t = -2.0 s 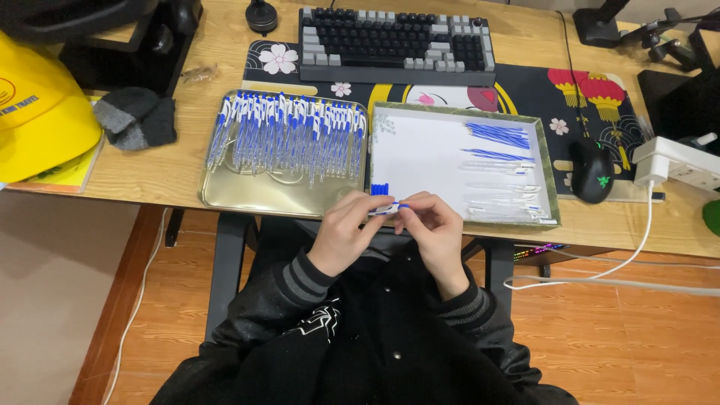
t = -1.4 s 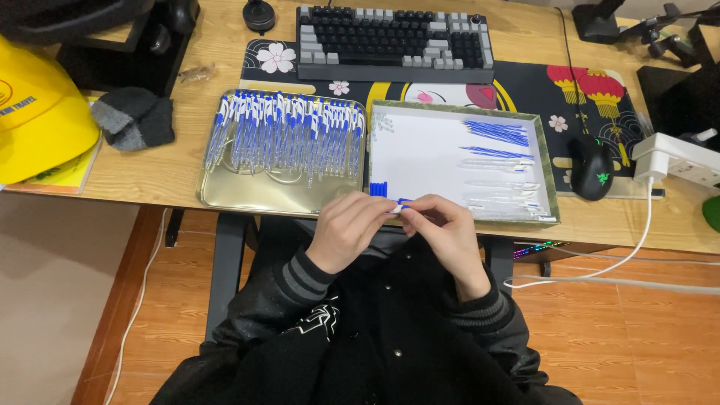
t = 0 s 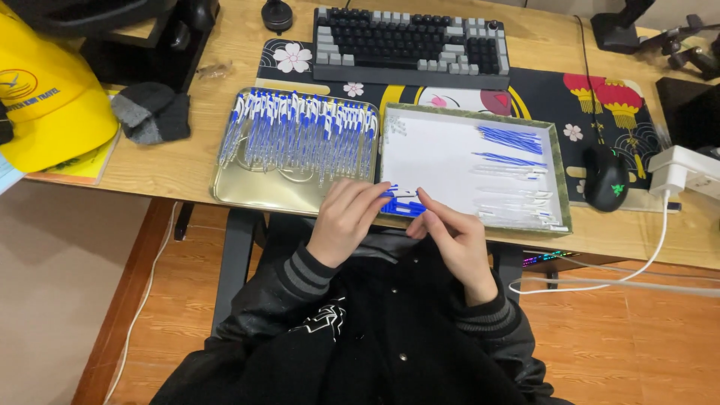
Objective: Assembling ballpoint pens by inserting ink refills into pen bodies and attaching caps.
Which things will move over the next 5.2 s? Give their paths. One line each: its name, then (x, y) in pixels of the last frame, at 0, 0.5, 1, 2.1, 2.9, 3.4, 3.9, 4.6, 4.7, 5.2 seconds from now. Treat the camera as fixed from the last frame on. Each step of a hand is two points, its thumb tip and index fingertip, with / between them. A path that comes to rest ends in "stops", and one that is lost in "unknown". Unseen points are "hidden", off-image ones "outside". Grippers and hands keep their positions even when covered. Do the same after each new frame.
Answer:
blue and white ballpoint pen: (385, 194) (379, 190) (378, 190) (380, 191) (379, 193) (378, 195) (240, 122) (235, 119) (238, 118) hidden
left hand: (386, 197)/(392, 184) (381, 194)/(382, 182) (382, 194)/(383, 179) (382, 195)/(386, 183) (382, 196)/(385, 186) (385, 195)/(388, 181) (248, 145)/(246, 121) (270, 138)/(248, 130) (272, 138)/(249, 127) (289, 146)/(281, 131)
right hand: (425, 215)/(416, 190) (434, 211)/(422, 185) (429, 213)/(421, 185) (425, 216)/(416, 188) (423, 217)/(424, 179) (415, 218)/(418, 176) (417, 218)/(411, 186) (474, 191)/(460, 178) (492, 175)/(479, 165) (507, 179)/(505, 167)

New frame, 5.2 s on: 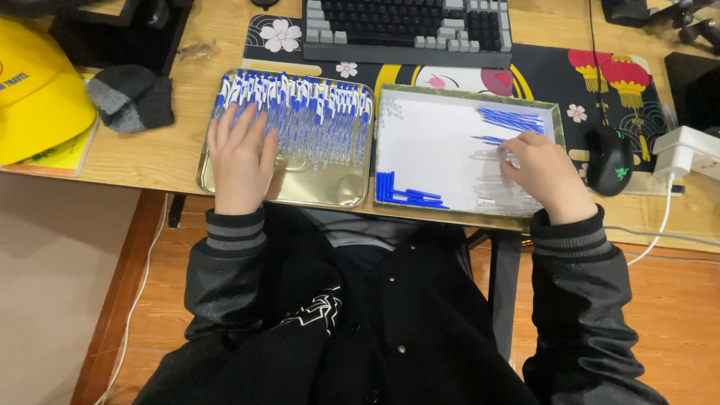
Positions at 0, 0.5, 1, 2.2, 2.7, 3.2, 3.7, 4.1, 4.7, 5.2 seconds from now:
clear pen barrel with white clip: (495, 156) (498, 154) (402, 188) (335, 167) (343, 172) (345, 173) (342, 174) (357, 193) (376, 205) (376, 207)
small metal spring: hidden hidden hidden hidden (383, 157) (384, 158) (407, 157) (427, 156) (403, 199) (400, 196)
left hand: (276, 132)/(266, 116) (275, 133)/(269, 119) (378, 188)/(390, 189) (345, 168)/(352, 158) (353, 173)/(359, 164) (354, 175)/(361, 169) (353, 175)/(360, 170) (365, 192)/(383, 172) (391, 207)/(404, 188) (389, 209)/(401, 192)
right hand: (504, 164)/(503, 151) (508, 163)/(504, 155) (404, 194)/(392, 189) (394, 134)/(393, 129) (381, 167)/(378, 152) (387, 166)/(386, 154) (402, 166)/(392, 159) (424, 161)/(426, 155) (405, 204)/(405, 196) (404, 198)/(403, 192)

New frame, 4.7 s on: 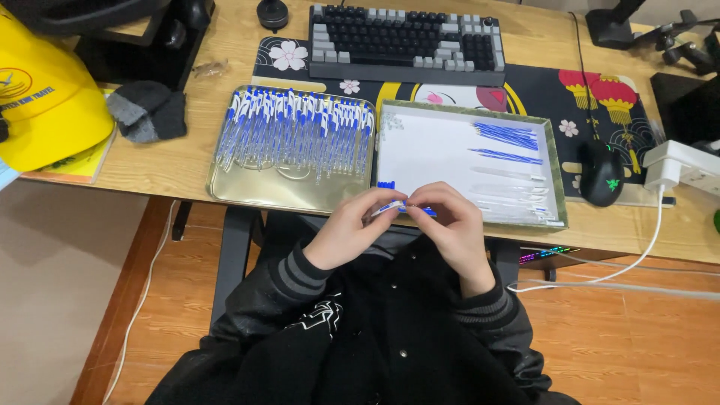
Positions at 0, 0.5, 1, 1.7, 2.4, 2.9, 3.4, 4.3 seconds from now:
clear pen barrel with white clip: (380, 210) (380, 212) (379, 206) (387, 199) (370, 184) (365, 188) (367, 188) (370, 197)
blue ink refill: hidden hidden hidden hidden hidden (490, 146) (498, 146) (453, 170)
left hand: (394, 211)/(407, 194) (393, 214)/(404, 198) (394, 209)/(397, 196) (388, 205)/(394, 190) (373, 191)/(379, 175) (374, 193)/(380, 176) (375, 193)/(381, 176) (384, 198)/(388, 182)
right hand: (408, 209)/(408, 201) (407, 203)/(406, 197) (403, 202)/(401, 195) (417, 196)/(417, 184) (504, 142)/(505, 147) (509, 148)/(514, 151) (506, 145)/(511, 140) (437, 182)/(436, 175)

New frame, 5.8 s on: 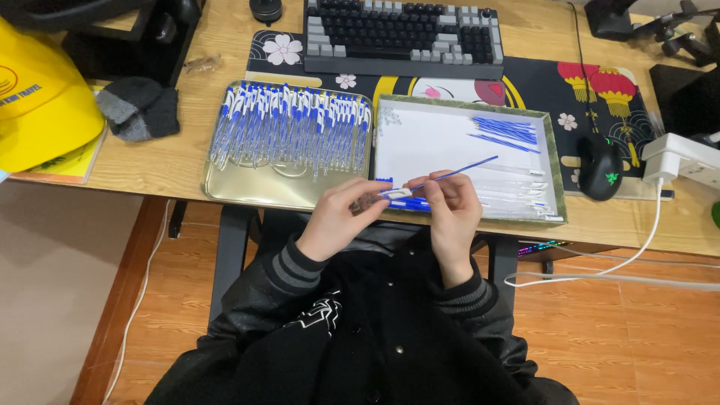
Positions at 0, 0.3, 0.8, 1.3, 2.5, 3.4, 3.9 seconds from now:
blue ink refill: (453, 172) (441, 183) (402, 191) hidden hidden hidden hidden
blue pen plunger cap: hidden hidden hidden hidden (410, 179) (406, 189) (416, 165)
left hand: (386, 202)/(392, 186) (385, 199)/(391, 182) (386, 200)/(392, 184) (383, 198)/(391, 181) (381, 196)/(389, 179) (380, 195)/(388, 178) (376, 195)/(374, 183)
right hand: (426, 181)/(430, 176) (414, 188)/(414, 184) (404, 196)/(403, 182) (418, 191)/(416, 185) (415, 190)/(420, 178) (404, 196)/(400, 187) (413, 175)/(415, 160)

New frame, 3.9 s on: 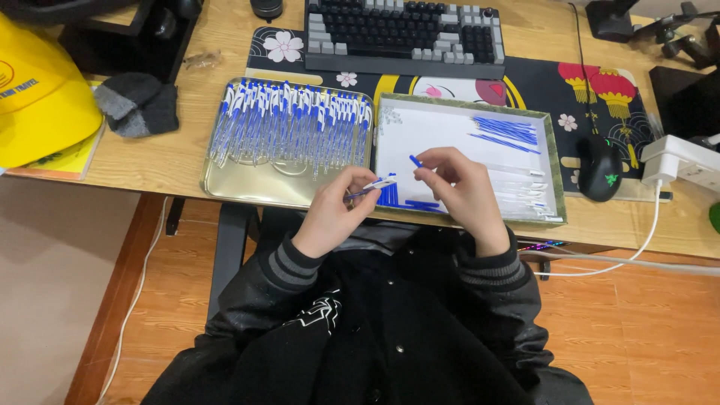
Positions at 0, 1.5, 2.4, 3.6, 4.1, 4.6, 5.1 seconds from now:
clear pen barrel with white clip: (364, 190) (389, 210) (385, 208) stops
blue pen plunger cap: (417, 163) (438, 194) (434, 193) (426, 195) (423, 197) (421, 195) (417, 196)
left hand: (377, 193)/(375, 180) (401, 212)/(416, 197) (399, 208)/(413, 190) (396, 207)/(405, 197) stops
right hand: (415, 173)/(416, 158) (427, 198)/(435, 186) (417, 198)/(425, 188) (410, 204)/(412, 187) (411, 200)/(412, 194) (417, 196)/(416, 190) (411, 199)/(411, 194)

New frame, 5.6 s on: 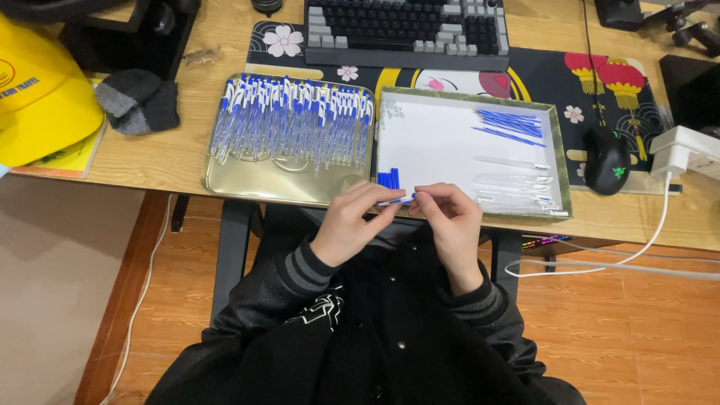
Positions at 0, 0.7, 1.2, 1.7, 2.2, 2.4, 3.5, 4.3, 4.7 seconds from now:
clear pen barrel with white clip: (386, 202) (386, 199) (395, 198) (388, 191) (403, 201) (387, 179) (377, 175) (378, 178) (384, 183)
left hand: (398, 202)/(406, 192) (395, 202)/(403, 188) (389, 198)/(402, 186) (386, 193)/(392, 184) (405, 205)/(412, 192) (387, 187)/(392, 173) (377, 179)/(378, 162) (379, 183)/(381, 166) (386, 186)/(389, 169)
right hand: (418, 193)/(417, 187) (427, 191)/(425, 188) (426, 198)/(419, 196) (462, 181)/(446, 166) (459, 200)/(472, 153) (468, 185)/(459, 169) (420, 198)/(411, 170) (420, 202)/(415, 169) (427, 199)/(422, 165)

